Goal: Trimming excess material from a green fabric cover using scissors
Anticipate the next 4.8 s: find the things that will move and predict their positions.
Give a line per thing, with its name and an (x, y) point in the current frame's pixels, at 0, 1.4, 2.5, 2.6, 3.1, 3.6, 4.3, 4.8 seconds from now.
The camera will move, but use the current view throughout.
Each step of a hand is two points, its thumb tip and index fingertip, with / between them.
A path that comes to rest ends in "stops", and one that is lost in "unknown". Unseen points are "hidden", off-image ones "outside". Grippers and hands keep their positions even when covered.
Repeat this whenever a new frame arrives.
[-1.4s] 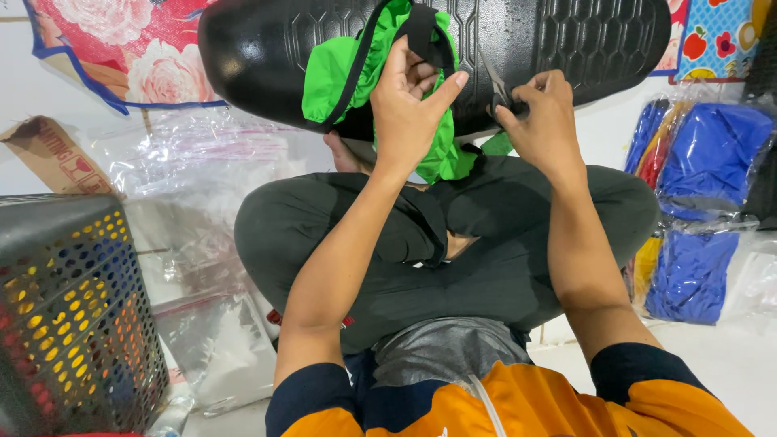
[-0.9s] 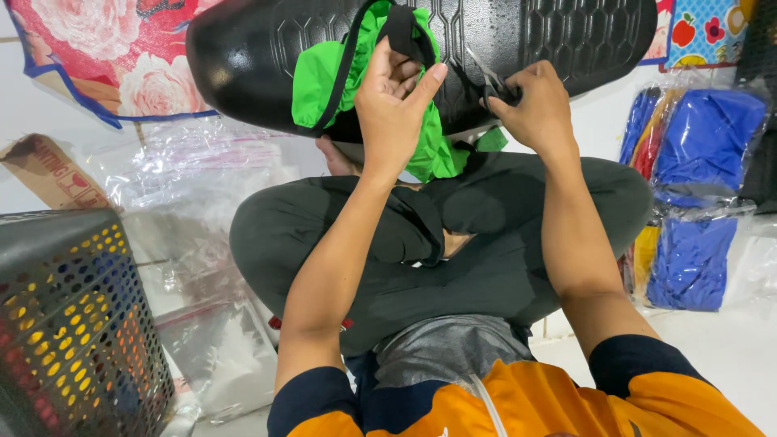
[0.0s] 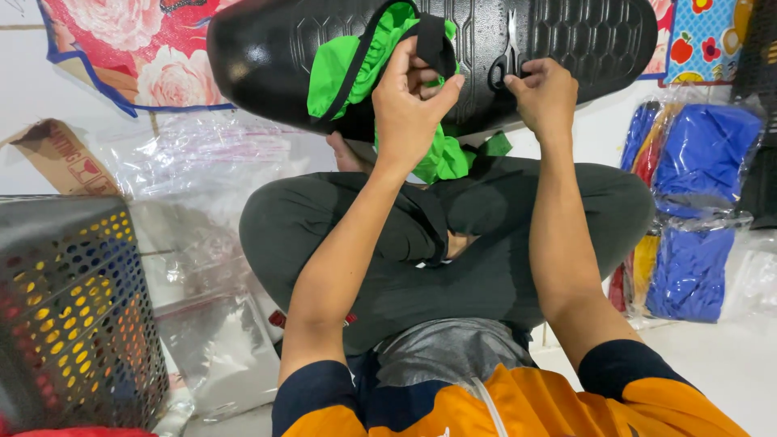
green fabric cover with black trim: (386, 75) (416, 80) (410, 78) (410, 76) (411, 78) (413, 80) stops
left hand: (458, 83)/(435, 45) (471, 107)/(465, 71) (469, 105)/(456, 79) (470, 105)/(457, 78) (472, 102)/(458, 66) (480, 111)/(484, 79) (480, 107)/(484, 81) (470, 114)/(478, 95)
right hand: (509, 83)/(524, 72) (498, 102)/(493, 104) (478, 102)/(481, 95) (481, 98)/(483, 96) (488, 102)/(489, 104) (494, 104)/(494, 104) (498, 99)/(497, 101) (493, 101)/(495, 98)

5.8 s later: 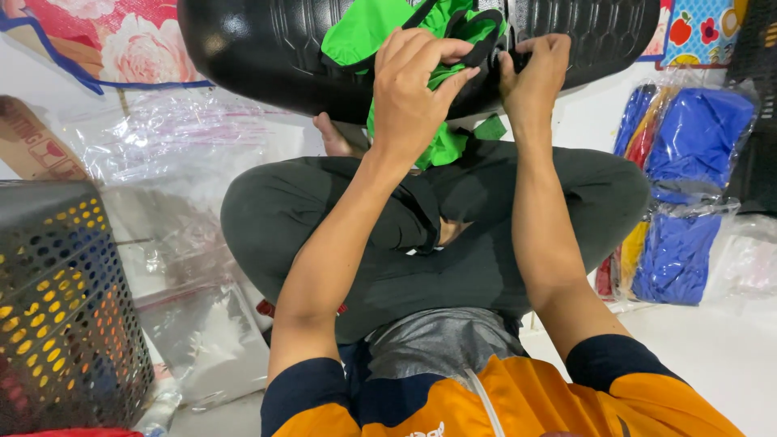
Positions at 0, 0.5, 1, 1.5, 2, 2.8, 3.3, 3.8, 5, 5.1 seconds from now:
green fabric cover with black trim: (410, 58) (405, 61) (395, 57) (387, 49) (388, 49) (386, 51) stops
black-handled scissors: (512, 42) (509, 56) (523, 58) (505, 79) (494, 73) (491, 73) (489, 72) (498, 72) (484, 76) (484, 76)
left hand: (472, 72)/(466, 53) (464, 59)/(453, 37) (452, 57)/(444, 32) (431, 49)/(439, 31) (434, 42)/(445, 35) (433, 46)/(443, 37) (431, 46)/(442, 38) (433, 56)/(439, 36) stops
right hand: (506, 55)/(523, 50) (510, 77)/(528, 65) (521, 83)/(541, 67) (493, 114)/(534, 84) (489, 107)/(519, 79) (488, 100)/(516, 79) (493, 102)/(511, 79) (486, 102)/(525, 80) (490, 101)/(509, 80) (489, 100)/(509, 80)

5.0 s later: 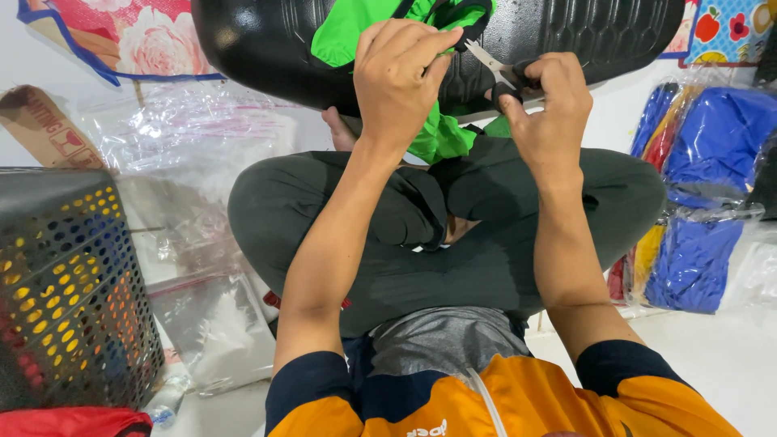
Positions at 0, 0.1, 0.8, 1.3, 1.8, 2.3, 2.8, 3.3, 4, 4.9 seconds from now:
green fabric cover with black trim: (398, 51) (399, 51) (400, 49) (411, 55) (438, 47) (460, 48) (454, 49) (436, 51) (429, 45) (428, 47)
black-handled scissors: (500, 73) (500, 73) (507, 68) (584, 18) (565, 23) (581, 13) (581, 13) (581, 13) (571, 23) (565, 27)
left hand: (447, 54)/(457, 36) (447, 53)/(457, 36) (451, 51)/(457, 33) (463, 47)/(460, 12) (467, 47)/(471, 30) (486, 85)/(494, 57) (487, 89)/(503, 55) (510, 113)/(526, 60) (506, 85)/(508, 75) (485, 62)/(505, 22)
right hand: (506, 99)/(527, 78) (505, 97)/(526, 78) (504, 90)/(526, 79) (576, 28)/(602, 34) (568, 31)/(584, 28) (541, 62)/(531, 20) (524, 71)/(529, 49) (509, 79)/(520, 67) (567, 38)/(584, 10) (566, 43)/(578, 25)

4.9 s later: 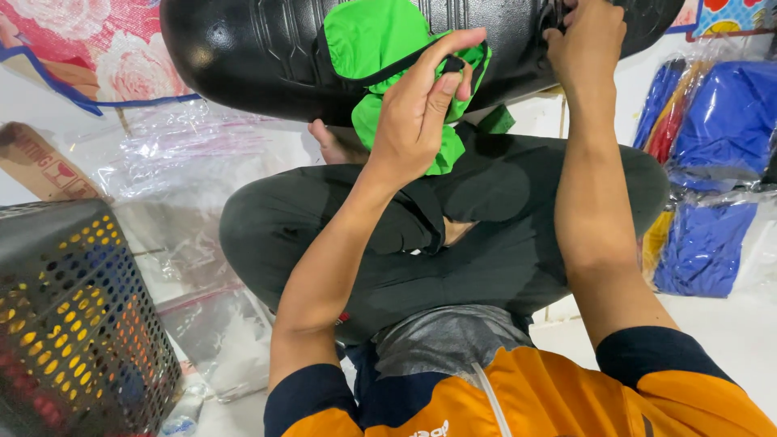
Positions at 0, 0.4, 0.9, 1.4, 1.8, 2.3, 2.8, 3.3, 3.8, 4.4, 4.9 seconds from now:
green fabric cover with black trim: (401, 67) (395, 68) (395, 59) (393, 56) (390, 57) (386, 56) (388, 54) (388, 54) (435, 81) (428, 82) (422, 77)
black-handled scissors: (555, 17) (553, 18) (518, 76) (489, 88) (487, 86) (485, 85) (484, 85) (500, 85) (540, 52) (495, 86) (490, 83)
left hand: (459, 78)/(476, 36) (446, 66)/(445, 28) (444, 69)/(444, 37) (451, 81)/(455, 50) (450, 77)/(451, 47) (445, 77)/(446, 49) (446, 78)/(446, 50) (447, 77)/(450, 48) (428, 69)/(454, 52) (430, 64)/(452, 48) (442, 72)/(450, 35)
right hand: (558, 33)/(568, 13) (550, 28)/outside (497, 133)/(542, 63) (492, 130)/(517, 94) (488, 123)/(515, 95) (489, 119)/(517, 97) (485, 120)/(516, 96) (497, 105)/(522, 94) (525, 77)/(555, 53) (488, 112)/(517, 81) (494, 109)/(519, 79)

